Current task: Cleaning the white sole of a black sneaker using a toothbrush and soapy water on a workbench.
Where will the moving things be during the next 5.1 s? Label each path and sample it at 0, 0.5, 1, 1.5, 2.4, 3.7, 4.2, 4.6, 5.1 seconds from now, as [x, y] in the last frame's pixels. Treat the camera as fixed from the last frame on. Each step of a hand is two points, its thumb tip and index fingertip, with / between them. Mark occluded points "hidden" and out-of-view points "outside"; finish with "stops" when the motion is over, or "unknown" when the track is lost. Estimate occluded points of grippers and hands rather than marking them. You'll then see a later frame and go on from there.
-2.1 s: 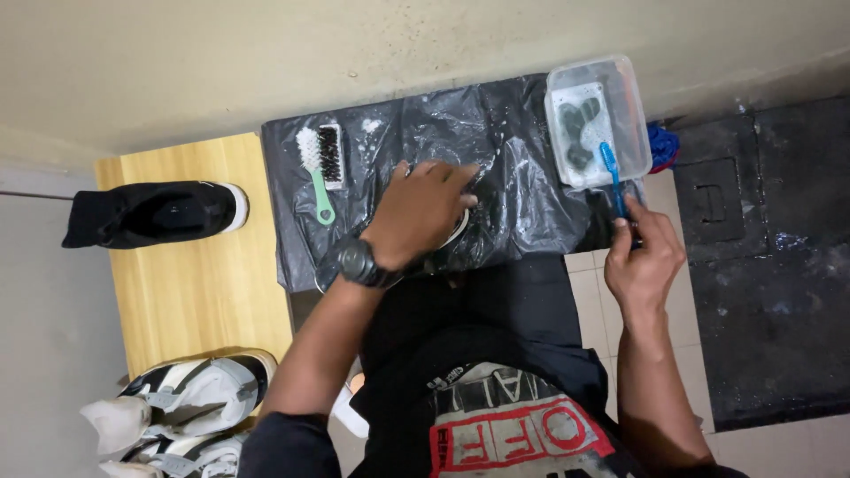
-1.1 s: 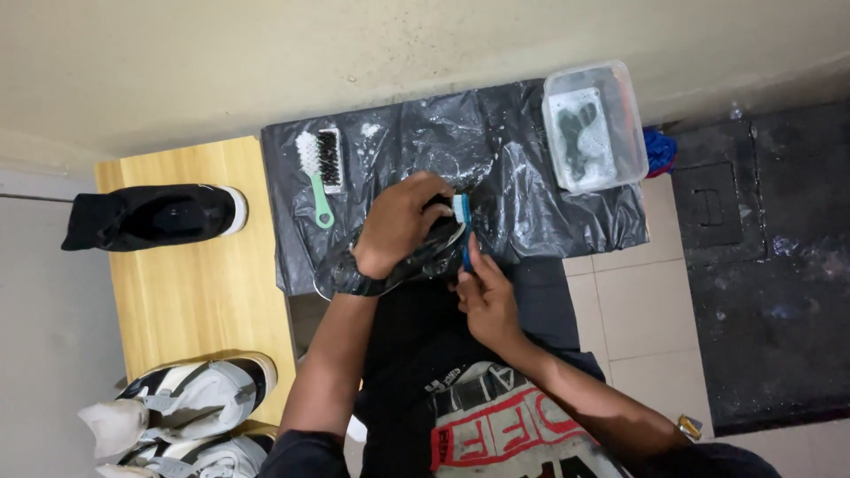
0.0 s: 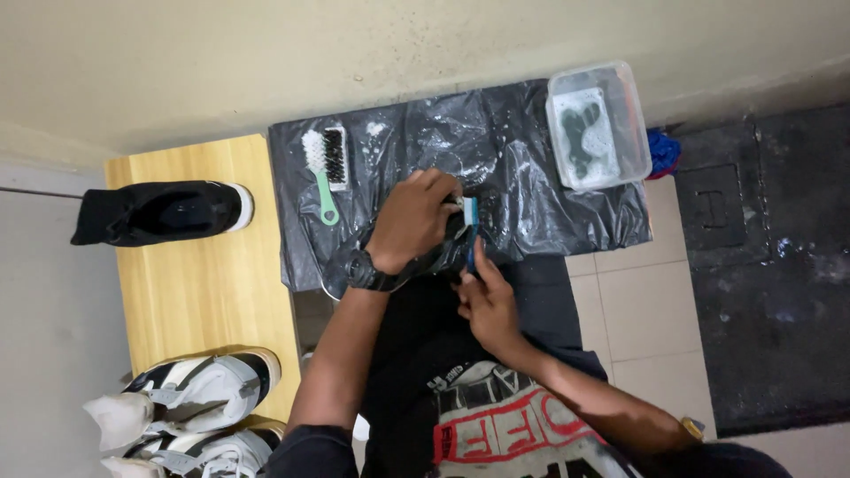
blue and white toothbrush: [473, 246] [472, 242] [471, 242] [475, 232] [466, 208] [473, 218] [473, 261] [480, 244] [463, 258]
left hand: [454, 208]/[456, 197] [443, 200]/[451, 200] [435, 188]/[436, 195] [436, 188]/[431, 189] [435, 189]/[429, 202] [432, 187]/[425, 198] [434, 186]/[429, 199] [432, 185]/[428, 196] [428, 185]/[427, 187]
right hand: [469, 278]/[478, 241] [476, 268]/[477, 234] [480, 272]/[473, 239] [489, 260]/[477, 228] [485, 231]/[460, 206] [485, 246]/[468, 213] [477, 289]/[478, 253] [484, 273]/[489, 237] [463, 287]/[467, 250]

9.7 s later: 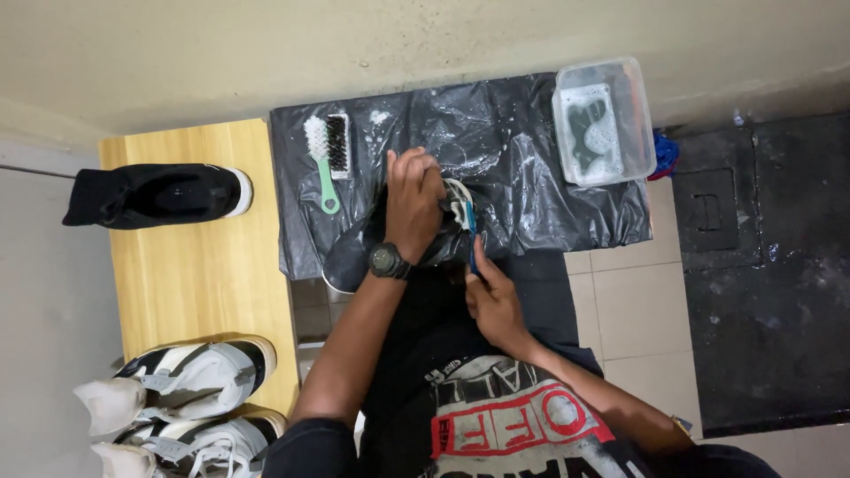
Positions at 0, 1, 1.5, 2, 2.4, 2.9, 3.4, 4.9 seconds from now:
blue and white toothbrush: [473, 247] [480, 237] [480, 230] [479, 207] [487, 240] [487, 213] [484, 224] [485, 217]
right hand: [474, 275]/[475, 238] [484, 262]/[488, 226] [489, 258]/[482, 222] [489, 236]/[475, 200] [498, 267]/[485, 228] [497, 242]/[482, 204] [496, 254]/[475, 217] [497, 246]/[477, 209]

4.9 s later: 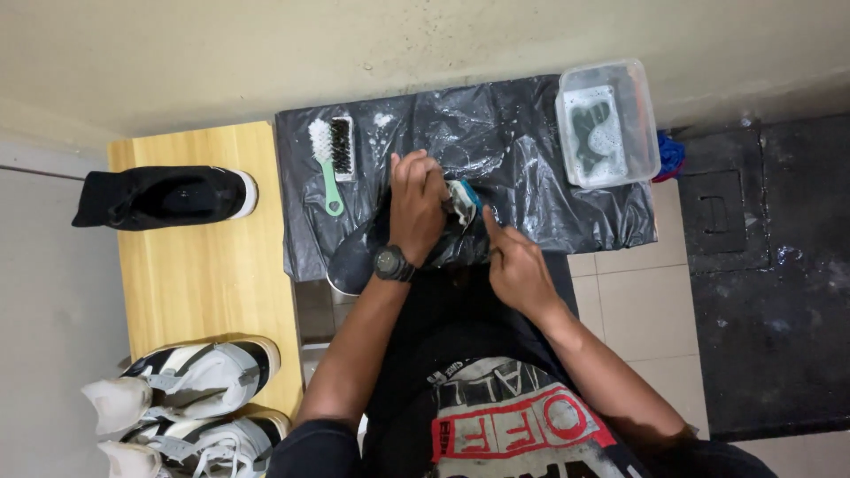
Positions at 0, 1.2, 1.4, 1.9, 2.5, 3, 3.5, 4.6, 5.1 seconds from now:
blue and white toothbrush: [489, 220] [481, 202] [474, 195] [502, 242] [475, 195] [492, 245] [491, 225] [506, 235] [479, 194]
right hand: [500, 250]/[481, 212] [494, 227]/[475, 195] [490, 220]/[465, 188] [512, 276]/[498, 238] [486, 222]/[467, 191] [499, 278]/[492, 237] [498, 253]/[489, 217] [515, 268]/[503, 232] [485, 215]/[464, 189]

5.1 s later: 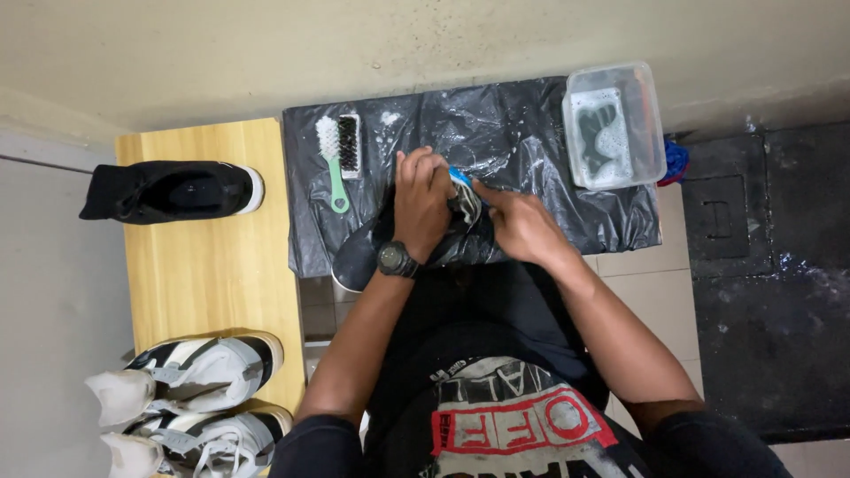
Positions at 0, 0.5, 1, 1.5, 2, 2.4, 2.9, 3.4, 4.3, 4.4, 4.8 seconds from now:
blue and white toothbrush: [485, 193] [504, 241] [496, 200] [489, 194] [526, 242] [545, 232] [544, 234] [551, 227] [527, 239] [525, 239] [500, 272]
black sneaker with white sole: [405, 231] [404, 231] [405, 229] [404, 232] [406, 234] [415, 207] [441, 199] [443, 196] [437, 197] stops
left hand: [453, 175]/[446, 189] [449, 171]/[446, 181] [450, 174]/[446, 179] [449, 176]/[445, 179] [448, 180]/[451, 171] [478, 219]/[490, 216] [494, 212]/[501, 201] [489, 253]/[482, 257] [482, 247]/[491, 222] [475, 234]/[482, 218] [464, 235]/[469, 214]
right hand: [491, 214]/[469, 188] [509, 274]/[499, 238] [505, 224]/[484, 196] [497, 207]/[474, 194] [538, 267]/[526, 239] [554, 259]/[546, 230] [548, 263]/[545, 233] [552, 259]/[555, 227] [528, 267]/[529, 236] [527, 269]/[528, 236] [513, 301]/[508, 266]

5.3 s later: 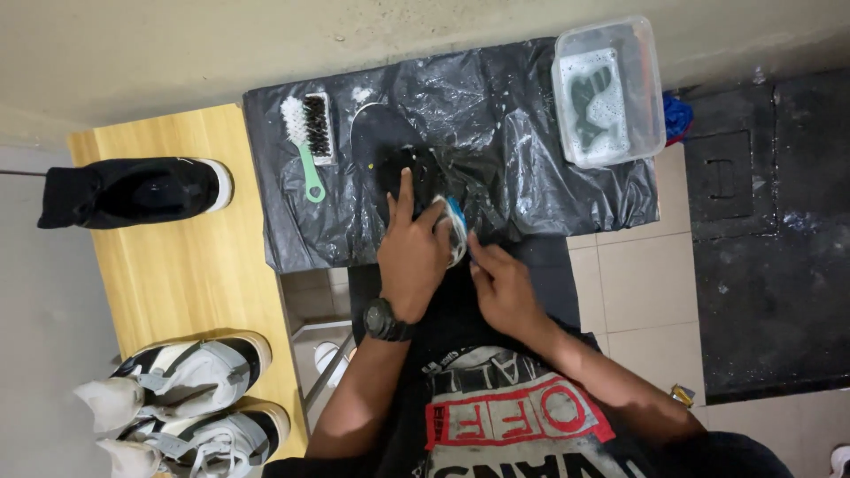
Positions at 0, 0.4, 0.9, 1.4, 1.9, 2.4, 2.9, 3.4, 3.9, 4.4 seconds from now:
blue and white toothbrush: [469, 239] [475, 238] [484, 264] [462, 220] [490, 273] [470, 234] [483, 271] [479, 256] [469, 225] [498, 285]
right hand: [476, 266]/[468, 233] [486, 263]/[472, 234] [494, 292]/[483, 260] [463, 229]/[451, 212] [502, 303]/[488, 272] [479, 257]/[465, 229] [492, 303]/[481, 270] [487, 283]/[477, 255] [479, 247]/[463, 218] [508, 312]/[496, 284]

